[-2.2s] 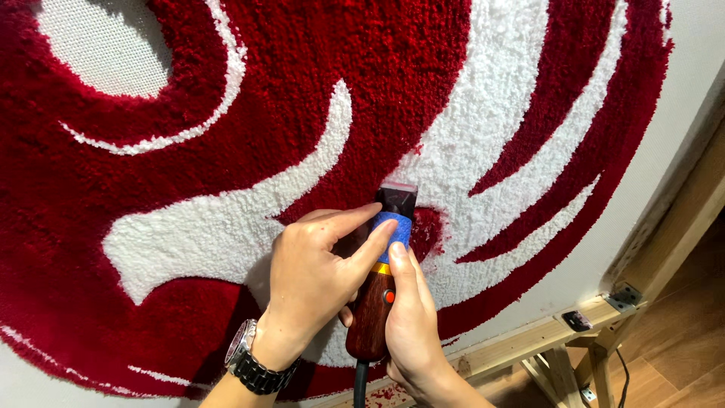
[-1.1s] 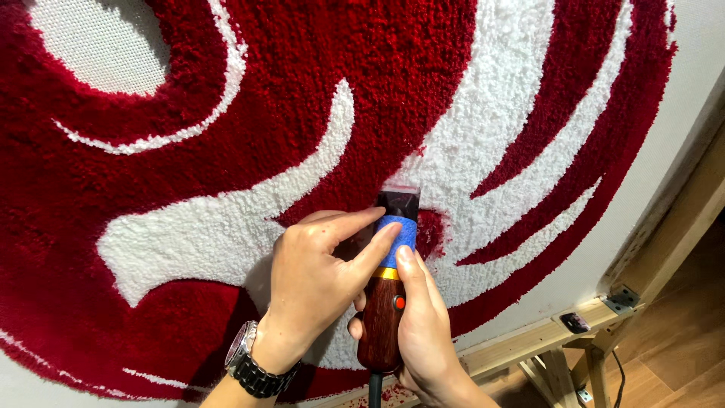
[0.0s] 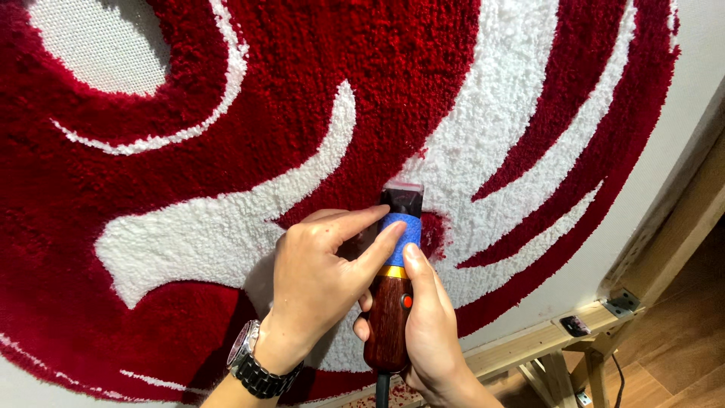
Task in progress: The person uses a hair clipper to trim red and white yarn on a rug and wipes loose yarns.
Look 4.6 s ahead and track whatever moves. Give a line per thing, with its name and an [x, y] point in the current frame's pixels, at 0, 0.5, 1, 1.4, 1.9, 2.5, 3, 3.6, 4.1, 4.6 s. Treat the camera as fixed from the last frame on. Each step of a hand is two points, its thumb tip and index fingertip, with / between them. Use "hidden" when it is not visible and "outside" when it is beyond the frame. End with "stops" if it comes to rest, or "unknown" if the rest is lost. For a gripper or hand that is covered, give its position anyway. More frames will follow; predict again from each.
electric hair clipper with blue tape: [395, 272] [400, 269] [407, 267] [429, 276] [446, 281] [386, 305] [382, 299] [382, 299] [382, 292] [385, 287]
left hand: [399, 230]/[389, 212] [406, 225]/[395, 208] [410, 224]/[399, 206] [384, 204]/[374, 171] [354, 194]/[353, 188] [380, 294]/[375, 282] [372, 283]/[369, 273] [375, 284]/[370, 278] [375, 275]/[374, 266] [379, 269]/[377, 258]
right hand: [411, 244]/[375, 271] [419, 242]/[377, 272] [428, 240]/[383, 267] [418, 259]/[416, 249] [428, 274]/[429, 235] [386, 291]/[363, 281] [378, 281]/[356, 274] [380, 286]/[356, 280] [384, 275]/[357, 263] [384, 271]/[358, 255]

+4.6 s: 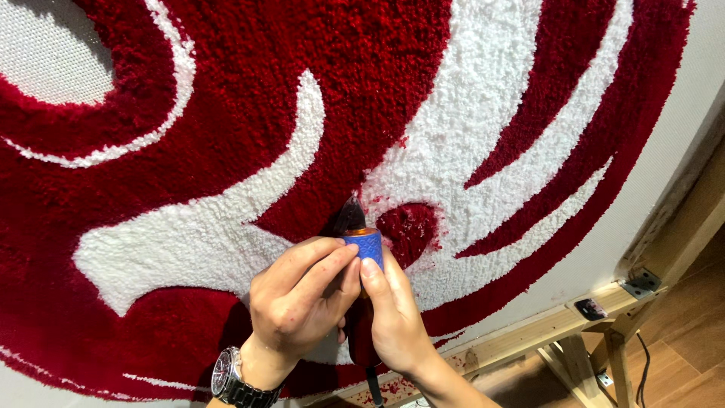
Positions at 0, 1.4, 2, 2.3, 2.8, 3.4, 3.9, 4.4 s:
electric hair clipper with blue tape: [366, 279] [361, 283] [357, 294] [354, 294] [353, 289] [359, 279] [361, 274] [361, 282]
left hand: [356, 261]/[352, 251] [347, 267]/[346, 252] [338, 272]/[340, 260] [331, 264]/[334, 256] [331, 260]/[336, 251] [339, 251]/[342, 243] [341, 246]/[345, 236] [340, 256]/[345, 248]
right hand: [366, 262]/[341, 246] [359, 269]/[340, 244] [359, 287]/[342, 251] [353, 286]/[340, 245] [352, 278]/[338, 237] [355, 270]/[342, 234] [358, 263]/[340, 240] [361, 272]/[340, 244]

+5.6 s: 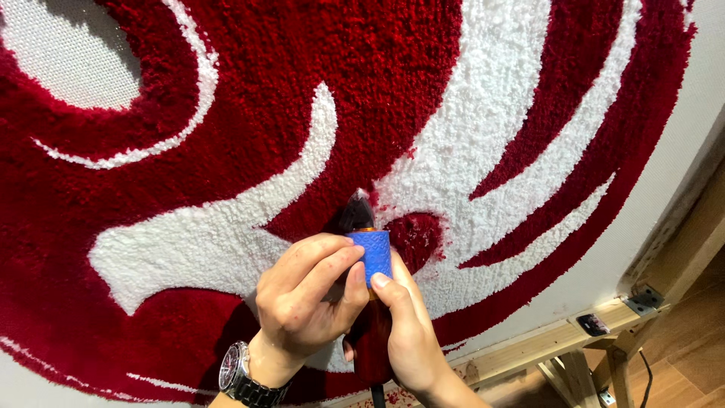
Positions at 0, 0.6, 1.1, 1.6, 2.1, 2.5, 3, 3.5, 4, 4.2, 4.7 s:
electric hair clipper with blue tape: [370, 289] [375, 280] [379, 271] [378, 276] [370, 287] [375, 272] [383, 264] [389, 258] [376, 291] [374, 290] [363, 297]
left hand: [357, 262]/[359, 254] [362, 255]/[363, 246] [369, 246]/[370, 237] [369, 252]/[370, 238] [358, 263]/[360, 251] [365, 251]/[367, 237] [373, 242]/[375, 229] [378, 238]/[381, 223] [361, 270]/[365, 257] [358, 267]/[361, 256] [344, 273]/[348, 264]
right hand: [376, 275]/[351, 255] [379, 267]/[352, 246] [384, 260]/[358, 244] [385, 262]/[357, 249] [374, 274]/[346, 252] [383, 260]/[357, 246] [390, 252]/[362, 231] [397, 246]/[369, 229] [383, 276]/[355, 247] [382, 275]/[352, 251] [362, 288]/[347, 251]

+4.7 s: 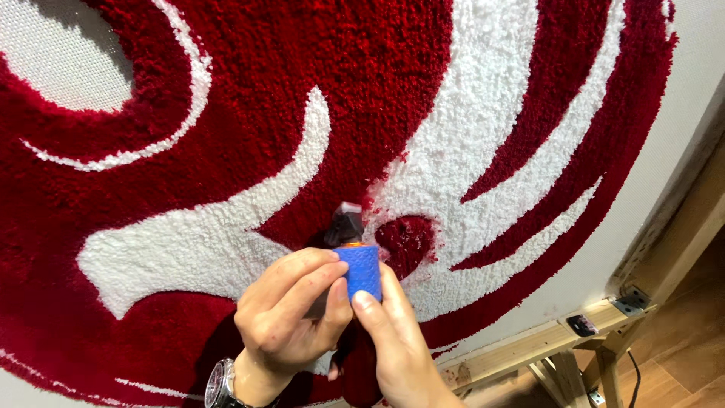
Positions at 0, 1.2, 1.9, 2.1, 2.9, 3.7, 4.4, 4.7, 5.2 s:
electric hair clipper with blue tape: [358, 304] [357, 288] [362, 282] [361, 280] [363, 274] [364, 279] [369, 269] [372, 266] [376, 263]
left hand: [339, 280]/[343, 271] [340, 261]/[342, 257] [346, 258]/[345, 251] [345, 258]/[348, 252] [347, 256]/[349, 248] [351, 261]/[350, 252] [357, 256]/[357, 245] [360, 255]/[360, 242] [365, 253]/[365, 239]
right hand: [357, 294]/[341, 257] [359, 276]/[344, 251] [361, 270]/[344, 254] [360, 269]/[344, 257] [364, 261]/[346, 243] [365, 266]/[346, 254] [370, 254]/[350, 245] [375, 251]/[354, 240] [381, 249]/[358, 237]

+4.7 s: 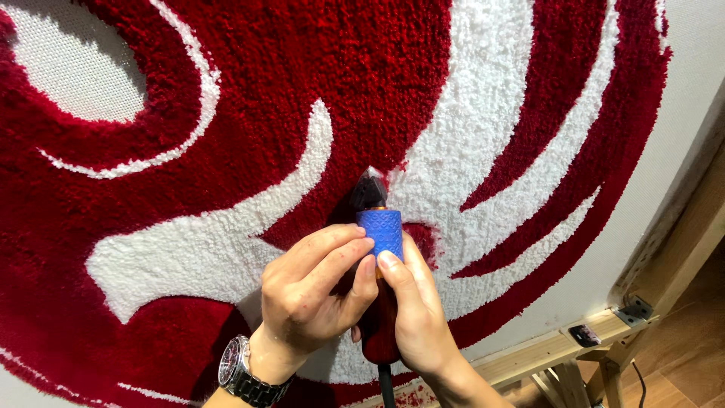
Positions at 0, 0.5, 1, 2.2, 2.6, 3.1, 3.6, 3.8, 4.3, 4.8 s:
electric hair clipper with blue tape: [379, 269] [383, 265] [374, 282] [378, 288] [382, 281] [392, 272] [395, 265] stops
left hand: [369, 257]/[369, 245] [374, 255]/[373, 242] [356, 272]/[361, 263] [370, 268]/[369, 261] [373, 265]/[373, 256] [382, 258]/[382, 249] [384, 254]/[383, 241] [385, 251]/[384, 239] [386, 246]/[385, 234] [385, 251]/[384, 240]
right hand: [382, 254]/[362, 244] [388, 252]/[366, 241] [377, 271]/[352, 248] [384, 275]/[362, 269] [389, 268]/[363, 263] [396, 258]/[373, 257] [399, 251]/[374, 244] [400, 249]/[377, 246] [403, 244]/[376, 234] [400, 249]/[374, 236]

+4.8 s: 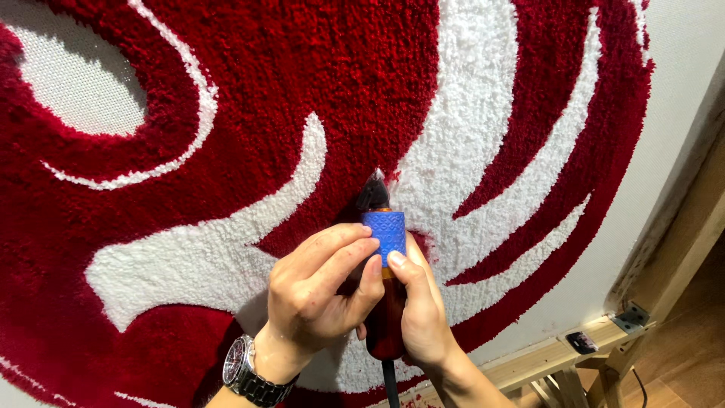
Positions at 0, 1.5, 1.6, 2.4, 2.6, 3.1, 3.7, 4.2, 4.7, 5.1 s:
electric hair clipper with blue tape: [384, 267] [398, 249] [398, 249] [435, 279] [415, 291] [359, 311] [318, 333] [312, 324] [318, 313] [325, 305]
left hand: [375, 256]/[375, 246] [390, 239]/[388, 229] [390, 239]/[388, 228] [365, 254]/[365, 240] [355, 262]/[353, 251] [322, 285]/[324, 262] [307, 318]/[324, 274] [291, 313]/[319, 268] [294, 306]/[320, 260] [300, 300]/[325, 255]
right hand: [392, 254]/[367, 242] [404, 237]/[382, 231] [406, 236]/[382, 230] [464, 261]/[422, 261] [423, 278]/[412, 250] [371, 292]/[345, 284] [331, 300]/[291, 298] [324, 292]/[294, 296] [332, 280]/[295, 288] [342, 272]/[311, 282]

